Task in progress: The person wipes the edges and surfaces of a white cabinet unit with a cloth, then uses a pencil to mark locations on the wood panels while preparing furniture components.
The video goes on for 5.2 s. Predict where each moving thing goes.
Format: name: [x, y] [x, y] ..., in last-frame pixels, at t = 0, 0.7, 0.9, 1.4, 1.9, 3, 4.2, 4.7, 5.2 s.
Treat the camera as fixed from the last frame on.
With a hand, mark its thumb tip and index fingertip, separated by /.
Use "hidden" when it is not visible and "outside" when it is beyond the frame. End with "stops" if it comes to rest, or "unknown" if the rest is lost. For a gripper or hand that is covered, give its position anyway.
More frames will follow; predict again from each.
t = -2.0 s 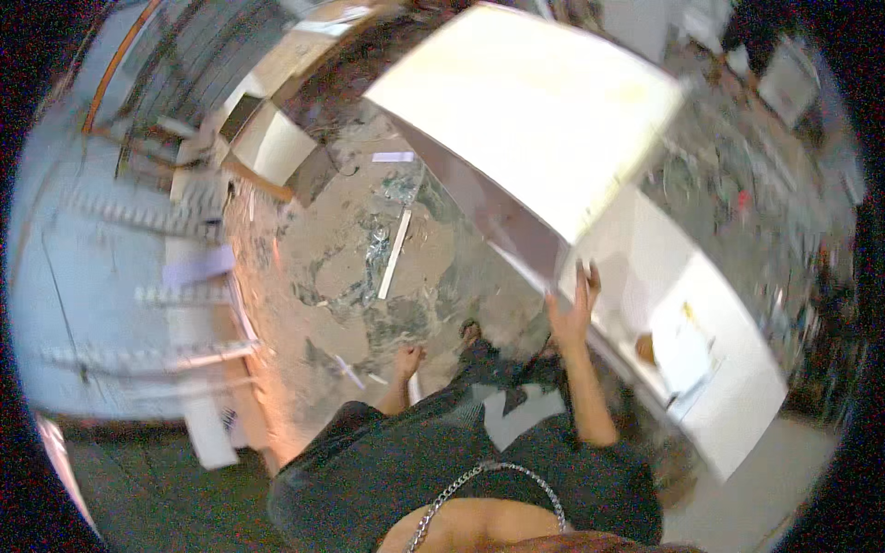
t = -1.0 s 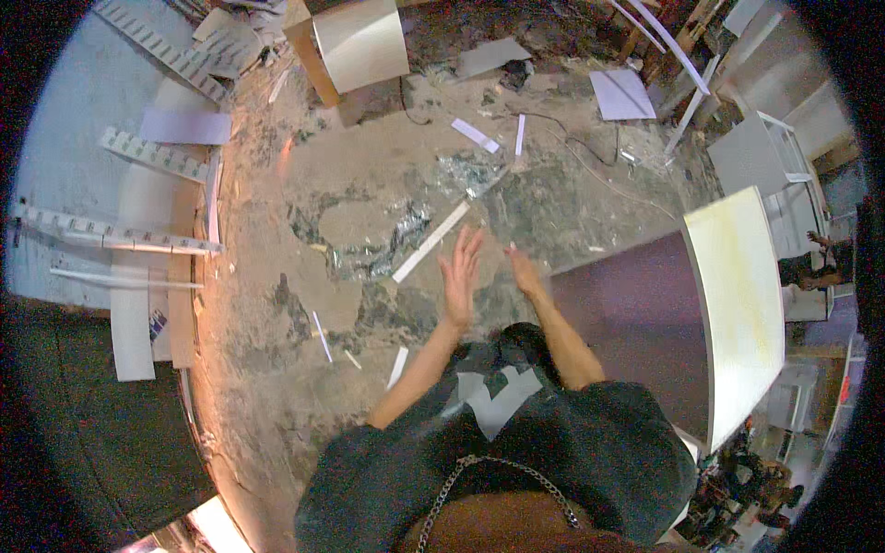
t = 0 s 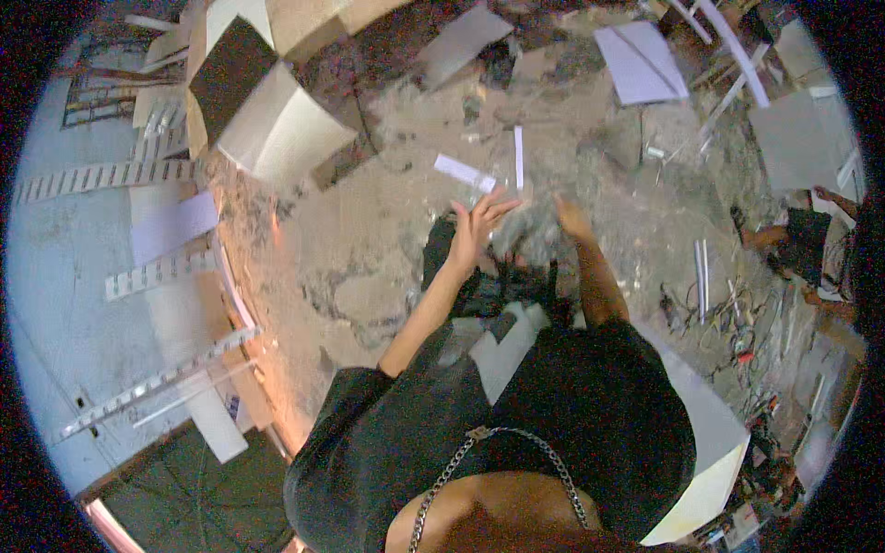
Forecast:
left hand: [453, 206]/[495, 200] [383, 38]/[381, 29] [384, 10]/[385, 6] outside outside outside outside outside outside
right hand: [551, 206]/[552, 203] [551, 109]/[553, 118] [526, 0]/[529, 9] outside outside outside outside outside outside

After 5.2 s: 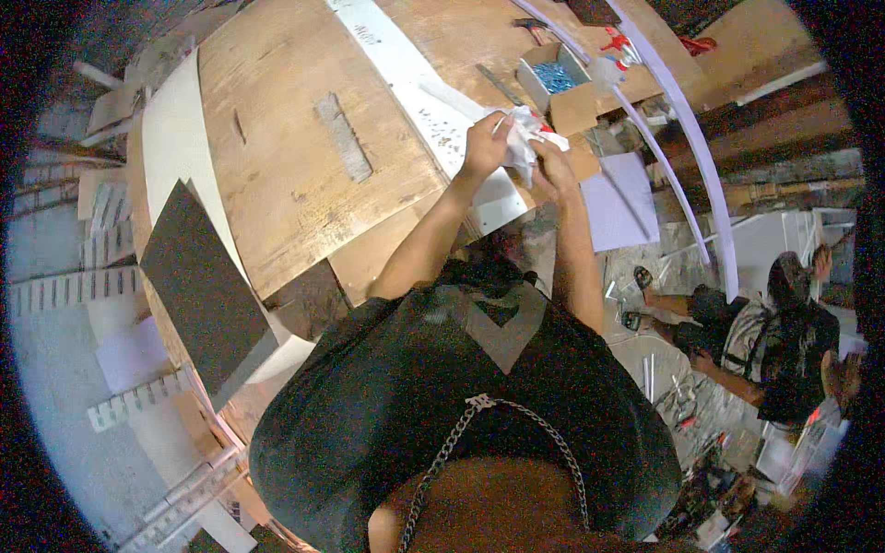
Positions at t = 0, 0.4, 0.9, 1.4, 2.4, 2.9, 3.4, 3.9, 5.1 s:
large white cloth: [520, 141] [518, 142] [521, 144] [504, 138] [488, 138] [499, 144] [499, 141] [489, 134] [501, 183]
left hand: [514, 121]/[513, 125] [520, 125]/[516, 127] [517, 132]/[516, 133] [484, 117]/[479, 119] [473, 107]/[466, 114] [491, 131]/[495, 136] [479, 115]/[488, 123] [466, 113]/[472, 126] [501, 115]/[497, 114]
right hand: [530, 138]/[521, 138] [529, 151]/[522, 141] [522, 157]/[512, 163] [491, 166]/[496, 171] [485, 151]/[479, 165] [518, 145]/[516, 151] [505, 148]/[496, 155] [489, 148]/[488, 143] [512, 127]/[504, 132]

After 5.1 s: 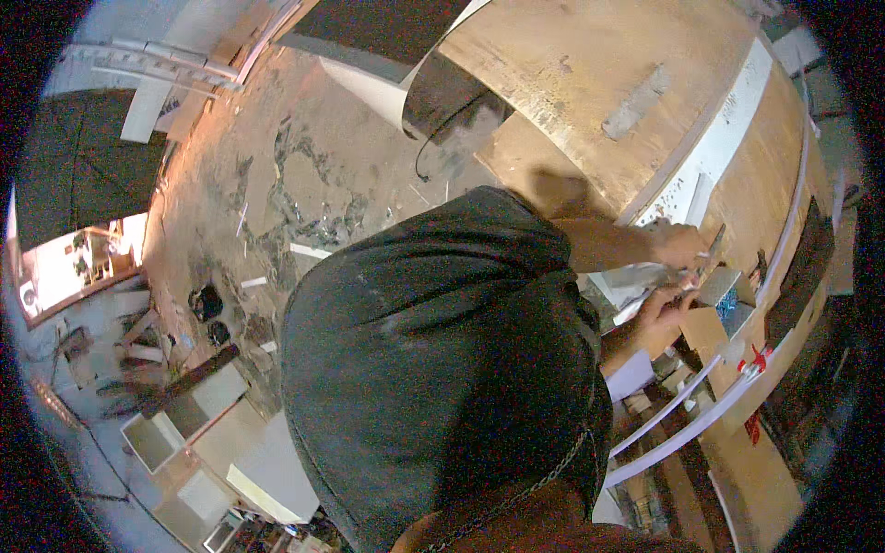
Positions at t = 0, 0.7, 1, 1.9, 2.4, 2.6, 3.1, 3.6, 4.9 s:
large white cloth: [639, 281] [646, 259] [659, 274] [682, 275] [661, 285] [678, 285] [690, 291] [685, 293] [671, 258]
left hand: [700, 271]/[697, 264] [693, 250]/[693, 244] [695, 255]/[696, 247] [709, 266]/[703, 265] [701, 270]/[695, 265] [711, 279]/[707, 277] [702, 299]/[700, 286] [694, 295]/[689, 292] [680, 308]/[679, 307]
right hand: [693, 286]/[688, 278] [688, 263]/[685, 267] [676, 283]/[666, 288] [683, 298]/[679, 289] [685, 296]/[679, 290] [685, 299]/[678, 293] [692, 307]/[693, 304] [684, 299]/[691, 300] [656, 303]/[668, 304]

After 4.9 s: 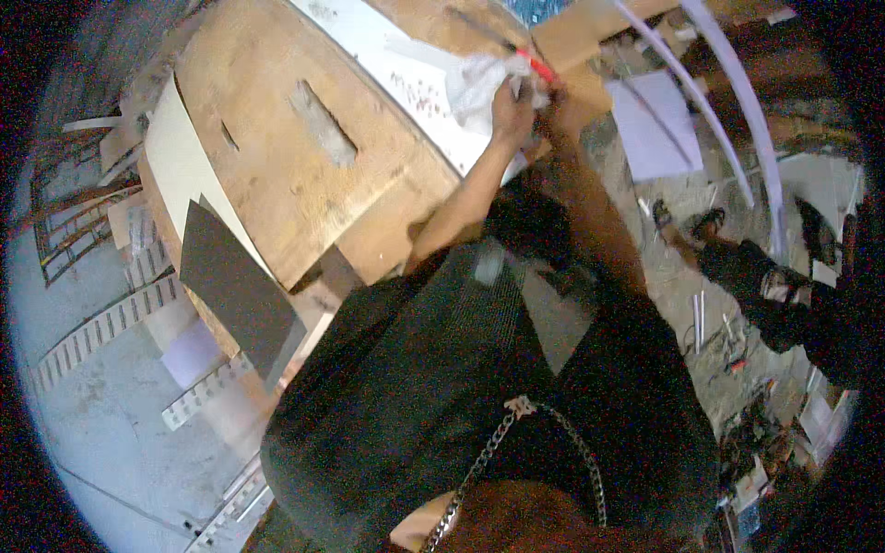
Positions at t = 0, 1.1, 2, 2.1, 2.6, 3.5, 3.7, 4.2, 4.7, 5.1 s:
large white cloth: [487, 86] [489, 89] [511, 79] [515, 82] [522, 83] [505, 122] [500, 136] [501, 132] [480, 135] [474, 141]
left hand: [539, 82]/[540, 81] [462, 45]/[472, 56] [517, 105]/[494, 75] [509, 97]/[495, 75] [524, 117]/[530, 102] [583, 117]/[587, 114] [565, 98]/[576, 115] [533, 108]/[545, 114] [492, 164]/[468, 123] [428, 89]/[433, 85]
right hand: [549, 99]/[551, 82] [497, 82]/[495, 95] [543, 35]/[529, 42] [549, 36]/[531, 40] [589, 64]/[577, 58] [556, 100]/[550, 108] [538, 101]/[533, 107] [544, 83]/[546, 88] [593, 58]/[583, 76] [643, 83]/[619, 110]

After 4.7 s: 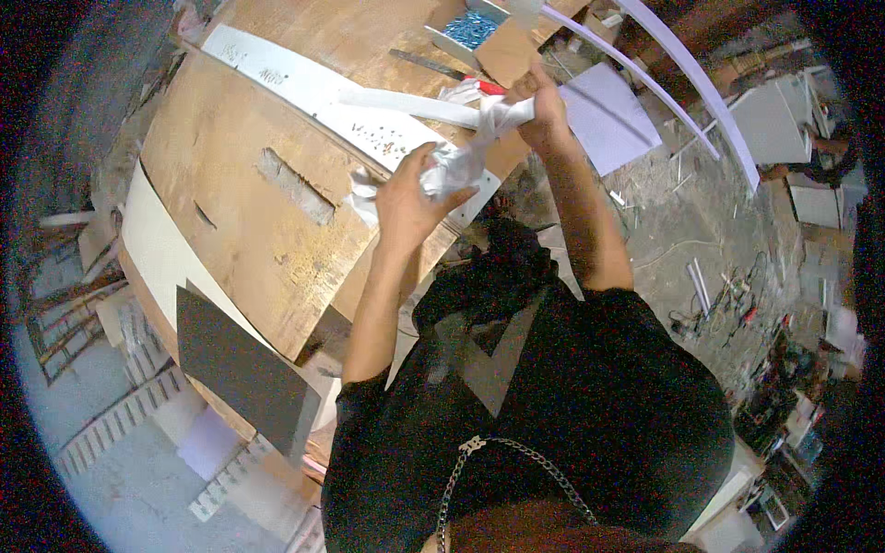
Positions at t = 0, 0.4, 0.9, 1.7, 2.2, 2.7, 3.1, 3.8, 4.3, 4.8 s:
large white cloth: [449, 163] [446, 169] [423, 136] [439, 154] [437, 150] [436, 166] [443, 157] [464, 143] [443, 150] [478, 180]
left hand: [468, 186]/[436, 153] [392, 128]/[396, 123] [478, 152]/[477, 129] [448, 130]/[443, 125] [476, 136]/[470, 120] [442, 137]/[432, 131] [459, 143]/[449, 124] [464, 128]/[461, 120] [457, 133]/[448, 131] [484, 163]/[480, 163]
right hand: [534, 64]/[530, 84] [586, 72]/[571, 104] [508, 81]/[505, 113] [504, 123]/[501, 118] [489, 105]/[490, 114] [477, 128]/[473, 121] [488, 110]/[484, 100] [510, 80]/[509, 77] [515, 61]/[518, 67] [508, 56]/[508, 71]

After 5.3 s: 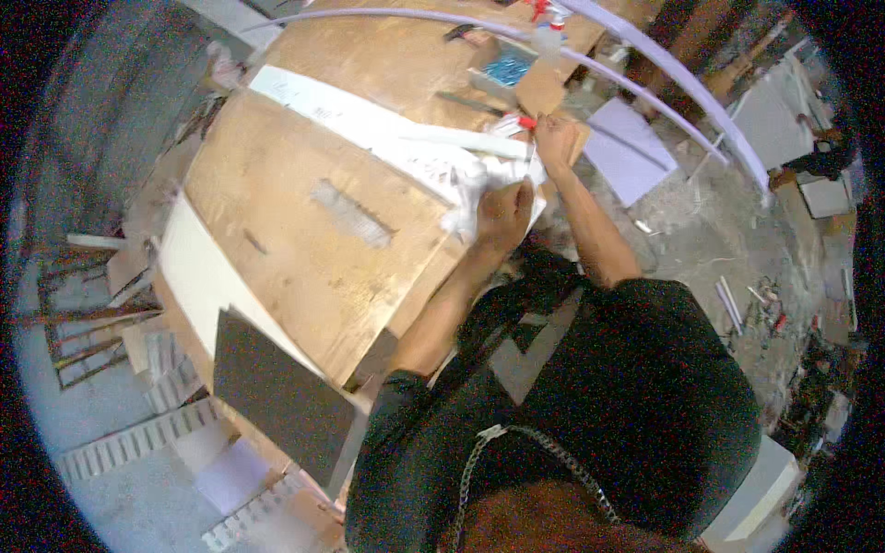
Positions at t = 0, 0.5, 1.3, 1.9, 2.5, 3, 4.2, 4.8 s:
large white cloth: [481, 194] [448, 224] [499, 259] [468, 240] [479, 230] [505, 277] [417, 114] [417, 114]
small white cloth strip: hidden hidden hidden hidden hidden [580, 148] [632, 281] [548, 468]
left hand: [532, 186]/[525, 194] [473, 190]/[471, 215] [478, 289]/[474, 292] [424, 248]/[425, 240] [443, 222]/[434, 227] [434, 340]/[433, 344] [383, 117]/[376, 92] [529, 328]/[527, 326]
right hand: [539, 115]/[544, 124] [502, 130]/[507, 135] [529, 136]/[526, 136] [536, 119]/[542, 125] [525, 91]/[538, 98] [614, 81]/[622, 80] [635, 288]/[638, 285] [540, 468]/[544, 459]

